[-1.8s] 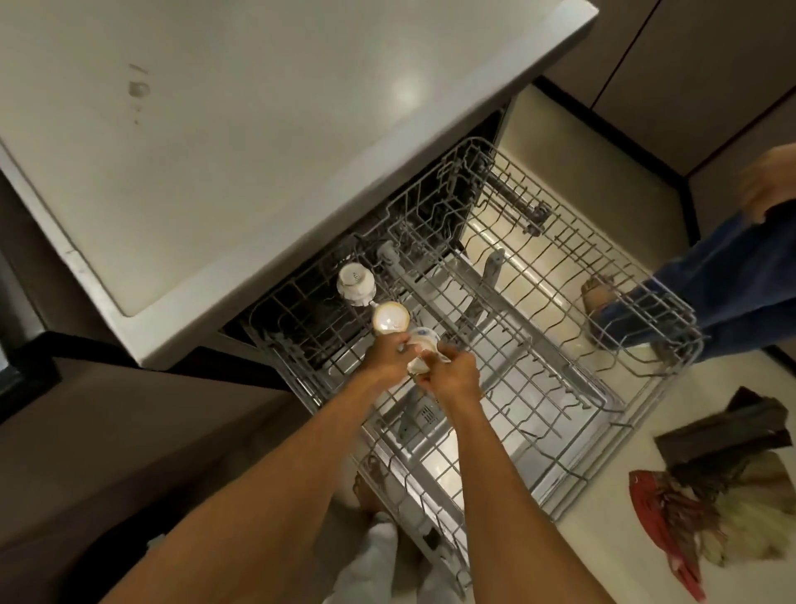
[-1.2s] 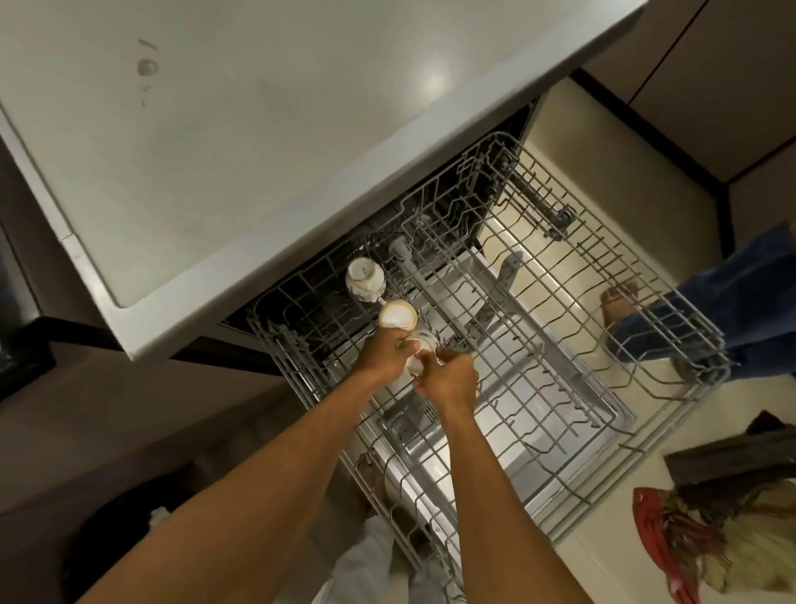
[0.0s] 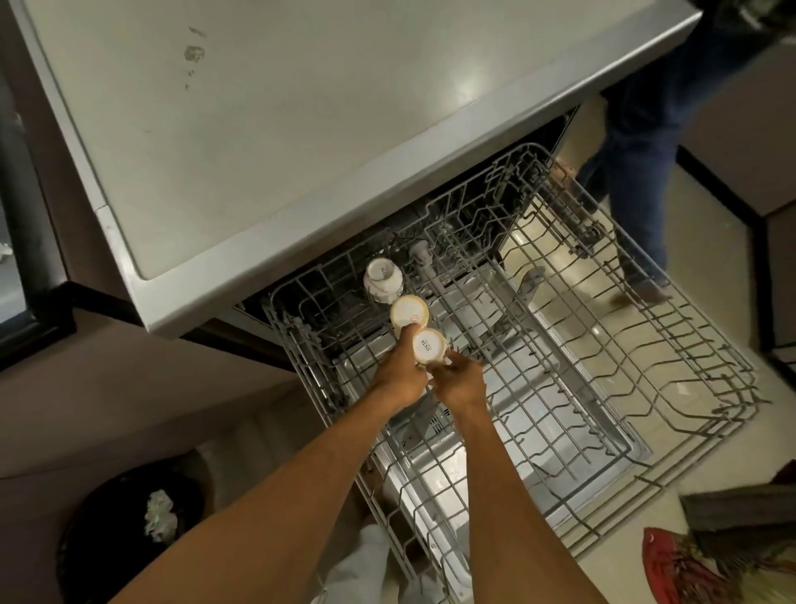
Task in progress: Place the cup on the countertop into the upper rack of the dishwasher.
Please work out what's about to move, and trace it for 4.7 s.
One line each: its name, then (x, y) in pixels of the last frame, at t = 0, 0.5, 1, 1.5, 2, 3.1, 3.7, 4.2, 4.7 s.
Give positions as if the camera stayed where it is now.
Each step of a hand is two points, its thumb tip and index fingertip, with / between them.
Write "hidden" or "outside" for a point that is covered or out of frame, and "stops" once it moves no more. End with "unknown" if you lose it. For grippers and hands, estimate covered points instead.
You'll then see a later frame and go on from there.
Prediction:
small white teacup with blue flower: hidden hidden outside outside outside outside (340, 310) (451, 382) (460, 384)
left hand: (420, 369)/(419, 319) (416, 372)/(416, 327) (260, 422)/(263, 393) outside outside outside (291, 377)/(283, 387) (452, 402)/(445, 399) (453, 386)/(458, 375)
right hand: (435, 364)/(438, 354) (434, 372)/(433, 361) (279, 434)/(258, 441) outside outside outside (286, 416)/(302, 383) (446, 407)/(445, 411) (468, 384)/(461, 398)

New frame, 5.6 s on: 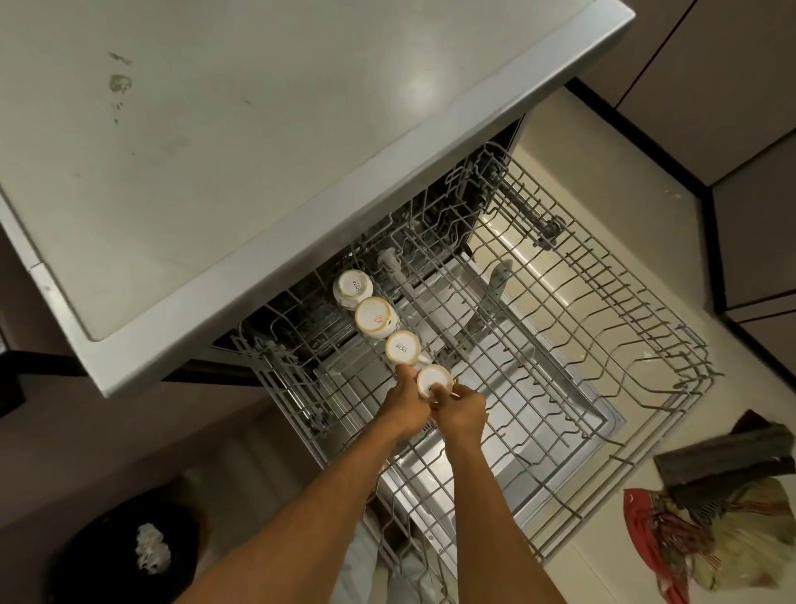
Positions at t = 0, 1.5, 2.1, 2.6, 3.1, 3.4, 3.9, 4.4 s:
small white teacup with blue flower: outside outside outside outside outside outside (384, 497) (472, 448)
left hand: (431, 392)/(416, 367) outside outside outside outside outside (410, 485)/(376, 431) (459, 448)/(473, 417)
right hand: (434, 384)/(446, 387) outside outside outside outside outside (386, 499)/(427, 433) (473, 454)/(488, 441)

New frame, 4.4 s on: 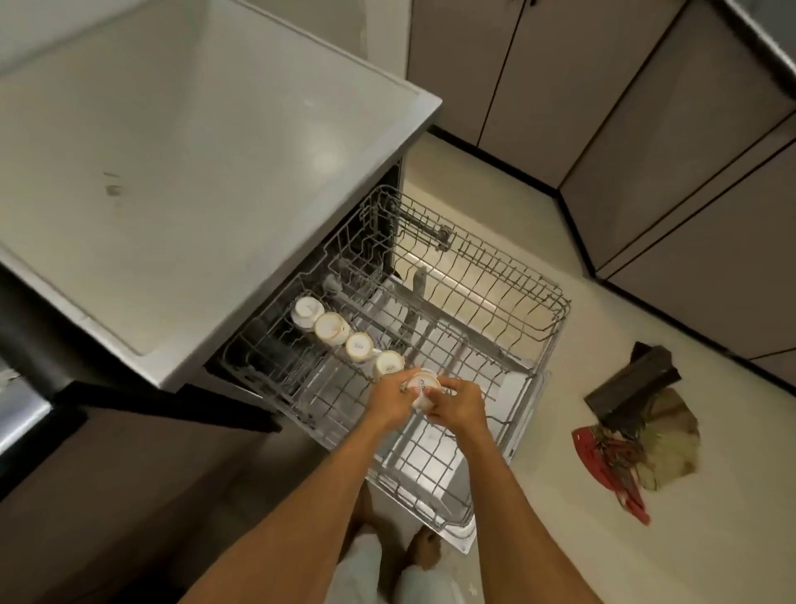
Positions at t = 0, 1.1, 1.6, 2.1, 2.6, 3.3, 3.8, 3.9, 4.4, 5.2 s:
white teacup with pink pattern: outside outside outside outside outside outside outside outside outside (10, 504)
left hand: (414, 392)/(419, 372) (417, 397)/(415, 380) (408, 392)/(409, 364) (381, 367)/(375, 351) outside outside outside outside outside (35, 442)/(83, 439)
right hand: (424, 393)/(433, 386) (419, 389)/(424, 387) (424, 403)/(432, 393) (382, 372)/(388, 364) outside/(17, 401) outside outside outside outside (51, 533)/(88, 402)

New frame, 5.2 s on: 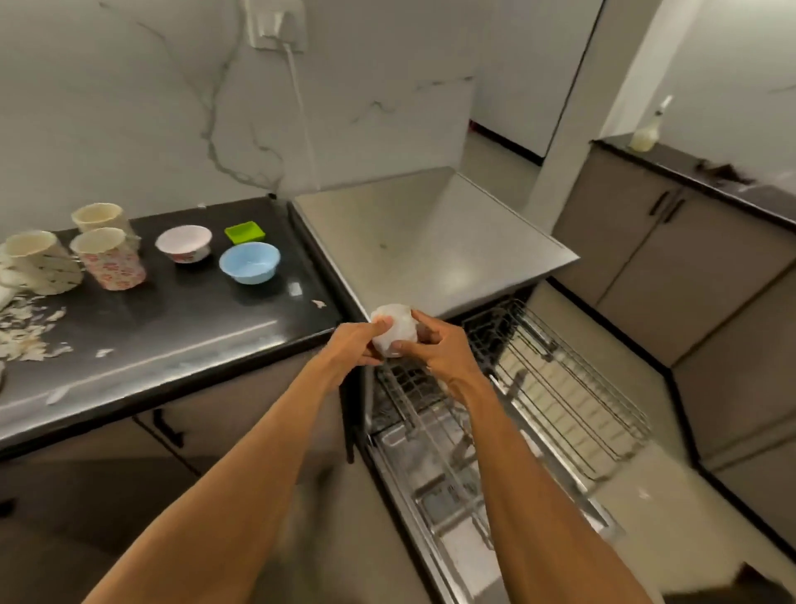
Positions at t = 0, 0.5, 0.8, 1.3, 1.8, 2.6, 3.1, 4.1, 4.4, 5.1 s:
white teacup with pink pattern: (394, 329) (533, 397) (546, 452) (539, 488) (531, 484) (535, 490) stops
red floral mug: (109, 259) (109, 259) (109, 259) (109, 259) (109, 259) (109, 259) (109, 259) (109, 259) (137, 263) (140, 271)
left hand: (390, 319)/(392, 333) (533, 394)/(523, 383) (543, 441)/(535, 434) (538, 483)/(532, 479) (531, 478)/(525, 477) (520, 468)/(517, 462) (448, 401)/(446, 396) (149, 302)/(115, 288) (145, 282)/(103, 265) (133, 283)/(110, 256)
right hand: (391, 351)/(408, 316) (544, 397)/(541, 405) (556, 452)/(553, 452) (547, 487)/(543, 489) (538, 484)/(535, 491) (542, 494)/(544, 499) (446, 410)/(446, 410) (157, 295)/(162, 271) (140, 275)/(149, 247) (123, 281)/(136, 251)

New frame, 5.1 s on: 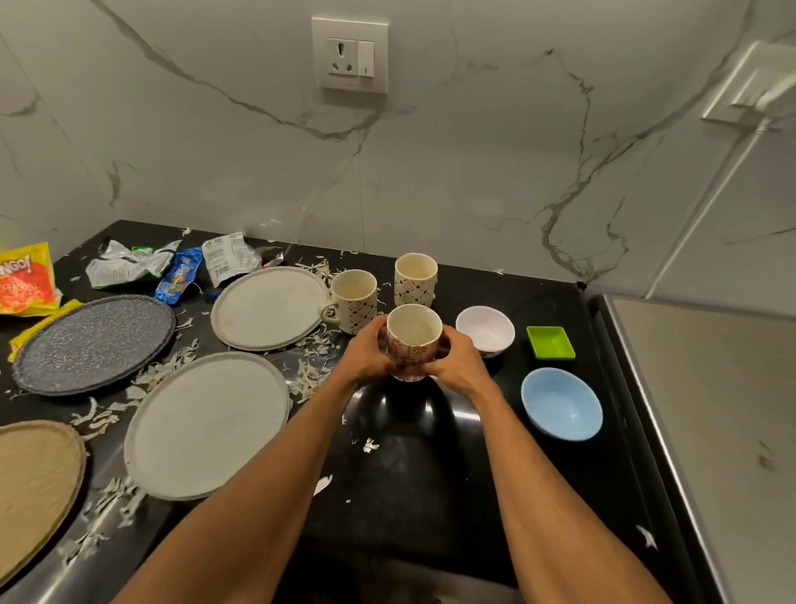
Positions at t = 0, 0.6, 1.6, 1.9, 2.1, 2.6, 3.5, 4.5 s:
red floral mug: (413, 339) (505, 394) outside outside outside outside outside outside
left hand: (409, 372)/(399, 323) (503, 474)/(494, 382) outside outside outside outside outside outside
right hand: (404, 373)/(425, 328) (491, 452)/(531, 395) outside outside outside outside outside outside

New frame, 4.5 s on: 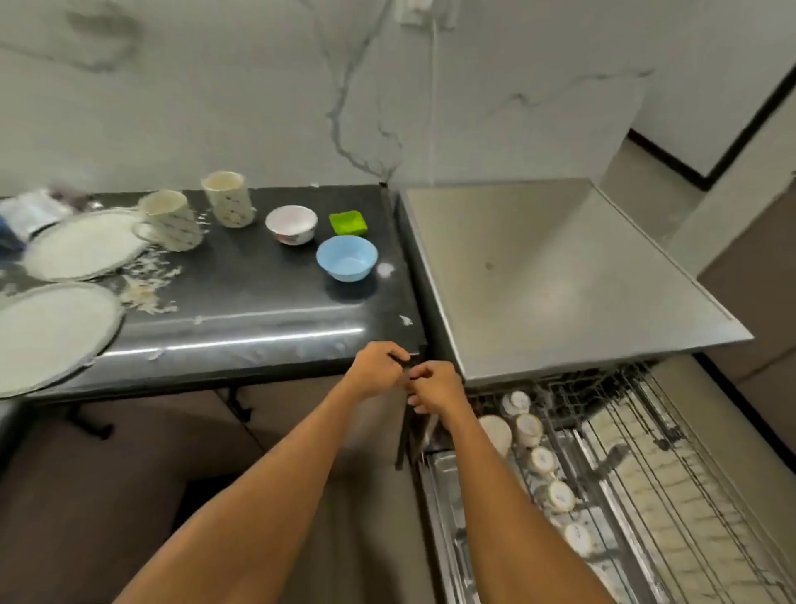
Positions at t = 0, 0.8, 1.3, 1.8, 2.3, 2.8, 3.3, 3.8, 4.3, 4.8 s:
cream mug with black lattice pattern: (169, 220) (169, 220) (167, 229) (169, 228) (209, 238) (346, 292) (527, 420) (524, 483) (509, 490) (500, 476)
left hand: (397, 373)/(407, 362) (123, 271)/(93, 244) (140, 237)/(110, 206) (151, 232)/(129, 203) (159, 260)/(159, 217) (302, 340)/(307, 289) (535, 464)/(520, 436) (550, 461)/(520, 469) (517, 469)/(497, 475) (509, 473)/(503, 483)
right hand: (406, 385)/(408, 381) (163, 265)/(172, 246) (165, 241)/(176, 206) (140, 232)/(156, 200) (167, 253)/(191, 218) (300, 314)/(331, 291) (528, 429)/(530, 425) (541, 481)/(552, 462) (526, 479)/(521, 479) (510, 461)/(516, 469)

